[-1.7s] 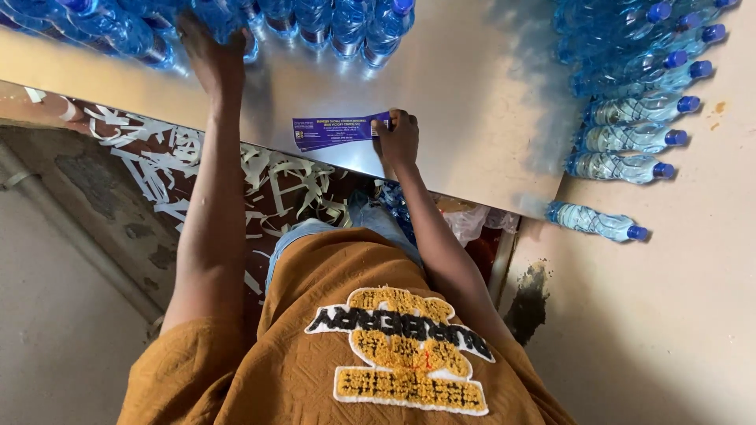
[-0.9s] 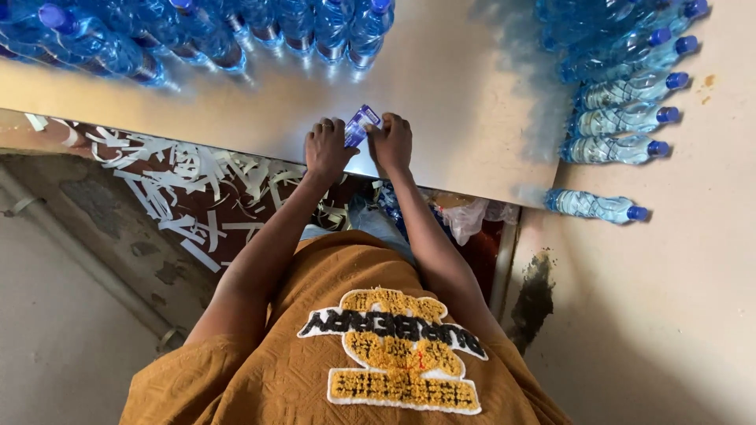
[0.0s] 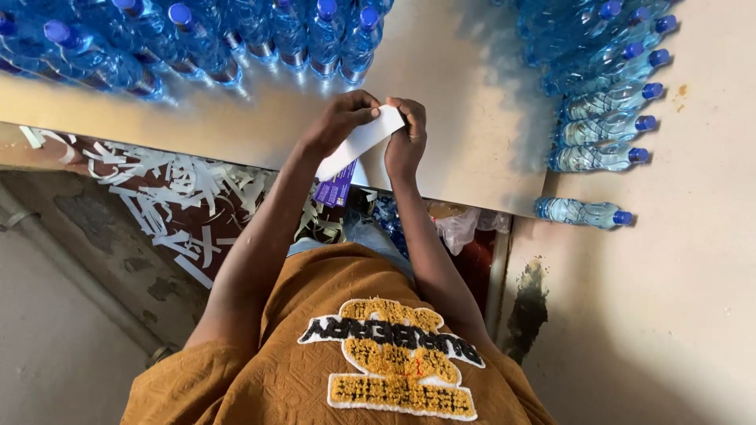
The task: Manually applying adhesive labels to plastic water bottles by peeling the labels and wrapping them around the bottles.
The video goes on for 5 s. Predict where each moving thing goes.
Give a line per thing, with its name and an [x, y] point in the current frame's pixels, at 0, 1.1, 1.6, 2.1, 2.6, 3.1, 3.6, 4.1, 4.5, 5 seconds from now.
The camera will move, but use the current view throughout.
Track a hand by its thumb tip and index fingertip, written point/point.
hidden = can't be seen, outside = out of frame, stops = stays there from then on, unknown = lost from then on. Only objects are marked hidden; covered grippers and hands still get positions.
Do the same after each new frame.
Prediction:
purple adhesive label: [359, 142] [85, 165] [181, 164] [253, 175] [314, 164] [497, 166] [505, 229] [513, 246] [495, 142] [421, 162]
blue-capped water bottle: hidden hidden hidden hidden hidden hidden [555, 46] [507, 82] [430, 138] [438, 125]
white label backing strip: [359, 142] [194, 195] [182, 166] [251, 177] [312, 162] hidden hidden hidden hidden hidden
left hand: [379, 109]/[380, 104] outside [164, 156]/[162, 151] [207, 167]/[208, 170] [309, 160]/[306, 155] [259, 213]/[253, 222] [544, 66]/[540, 28] [516, 91]/[508, 78] [434, 147]/[420, 130] [428, 142]/[411, 151]
right hand: [397, 109]/[392, 96] [254, 204]/[260, 193] [185, 159]/[179, 146] [283, 146]/[280, 137] [324, 165]/[320, 160] [533, 191]/[530, 195] [500, 262]/[493, 258] [512, 268]/[527, 266] [517, 170]/[517, 172] [445, 170]/[442, 175]

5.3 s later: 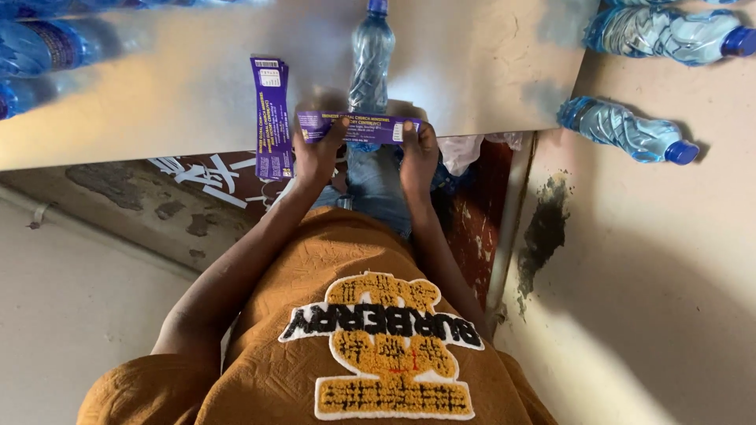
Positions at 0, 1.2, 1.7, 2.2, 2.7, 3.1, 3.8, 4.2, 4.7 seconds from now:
stack of purple labels: [272, 118] [272, 118] [272, 118] [272, 118] [272, 118] [272, 118] [272, 118] [271, 146] [281, 123]
purple adhesive label: [359, 129] [335, 122] [321, 127] [298, 124] [336, 210] [300, 209] [213, 151] hidden hidden
purple adhesive label: hidden hidden hidden hidden hidden hidden hidden [249, 172] [274, 125]
blue-capped water bottle: [370, 73] [339, 78] [324, 85] [355, 94] [370, 190] [315, 181] [231, 132] [92, 69] [54, 51]
left hand: [353, 114]/[330, 103] [315, 105]/[320, 105] [305, 113]/[311, 111] [329, 134]/[322, 116] [321, 195]/[322, 164] [268, 207]/[276, 167] [199, 151]/[185, 133] [157, 61]/[88, 53] [109, 43]/[39, 61]
right hand: [408, 121]/[402, 131] [358, 106]/[357, 111] [328, 129]/[332, 91] [396, 70]/[341, 51] [451, 126]/[382, 130] [378, 138]/[313, 95] [231, 121]/[246, 78] [216, 129]/[231, 89] [272, 76]/[278, 66]

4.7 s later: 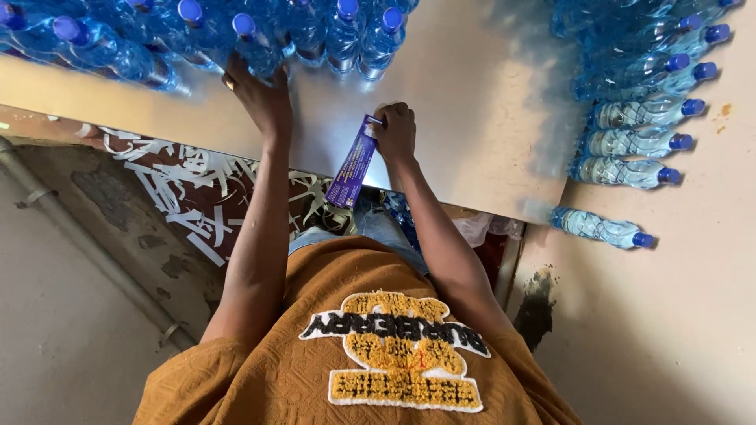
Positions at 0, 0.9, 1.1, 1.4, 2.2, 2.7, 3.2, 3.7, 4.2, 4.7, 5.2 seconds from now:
purple adhesive label: [354, 159] [372, 124] [352, 143] [301, 134] [245, 163] [89, 173] [231, 197] [478, 138] [488, 266] [500, 278] [522, 125]
blue-capped water bottle: [600, 228] [600, 228] [600, 228] [600, 228] [600, 228] [600, 228] [600, 228] [600, 228] [600, 228] [572, 192] [442, 140]
white label backing strip: hidden [372, 124] [353, 140] [301, 134] [245, 163] [118, 171] [230, 197] hidden hidden hidden hidden
left hand: [280, 64]/[228, 55] [375, 112]/[372, 111] [358, 132]/[355, 131] [289, 134]/[290, 133] [222, 163]/[229, 161] [89, 172]/[73, 165] [217, 178]/[213, 175] [218, 211]/[215, 224] [539, 208]/[548, 175] [567, 207]/[568, 185] [451, 138]/[435, 124]
right hand: [372, 124]/[376, 120] [393, 119]/[392, 119] [364, 127]/[362, 124] [300, 148]/[311, 124] [242, 166]/[251, 136] [243, 214]/[242, 191] [234, 181]/[234, 168] [512, 170]/[504, 180] [494, 301]/[487, 295] [496, 303]/[516, 312] [531, 159]/[548, 153]

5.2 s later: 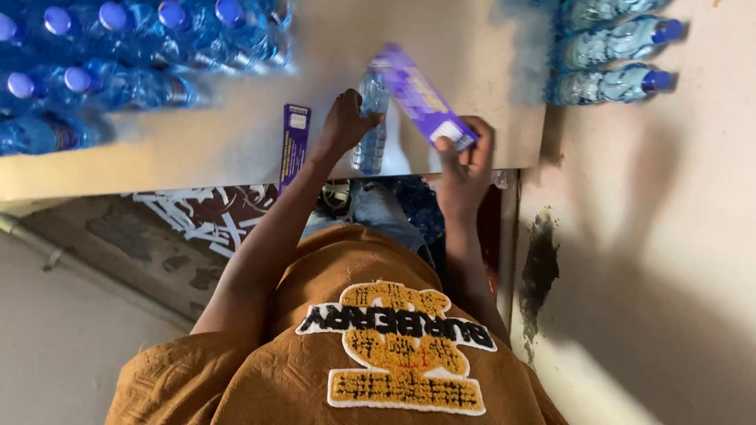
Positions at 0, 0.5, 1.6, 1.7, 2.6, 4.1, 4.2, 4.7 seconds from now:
purple adhesive label: [423, 99] [355, 152] [354, 151] [351, 153] [333, 159] [328, 178] [320, 181] [272, 152]
blue-capped water bottle: [371, 120] [364, 112] [364, 112] [358, 115] [340, 129] [367, 139] [360, 138] [298, 115]
left hand: [381, 115]/[360, 103] [344, 134]/[334, 141] [340, 136]/[331, 131] [334, 137]/[327, 131] [320, 150]/[326, 147] [347, 197]/[322, 157] [336, 198]/[314, 160] [229, 165]/[219, 154]
right hand: [440, 138]/[465, 121] [390, 152]/[392, 159] [386, 137]/[382, 149] [376, 136]/[372, 146] [351, 177]/[333, 152] [433, 118]/[359, 99] [431, 120]/[354, 105] [286, 121]/[292, 102]

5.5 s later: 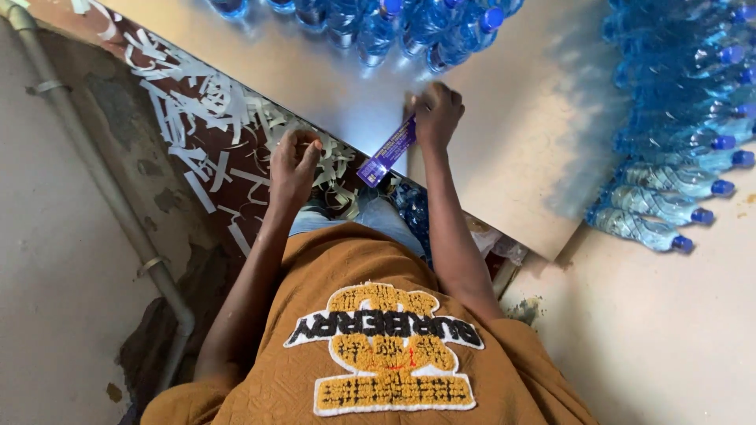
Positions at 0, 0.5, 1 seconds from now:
stack of purple labels: [390, 151] [410, 136] [409, 135]
left hand: [321, 141]/[319, 142] [380, 129]/[378, 123] [379, 140]/[381, 128]
right hand: [412, 99]/[428, 86] [455, 110]/[454, 105] [437, 118]/[453, 113]

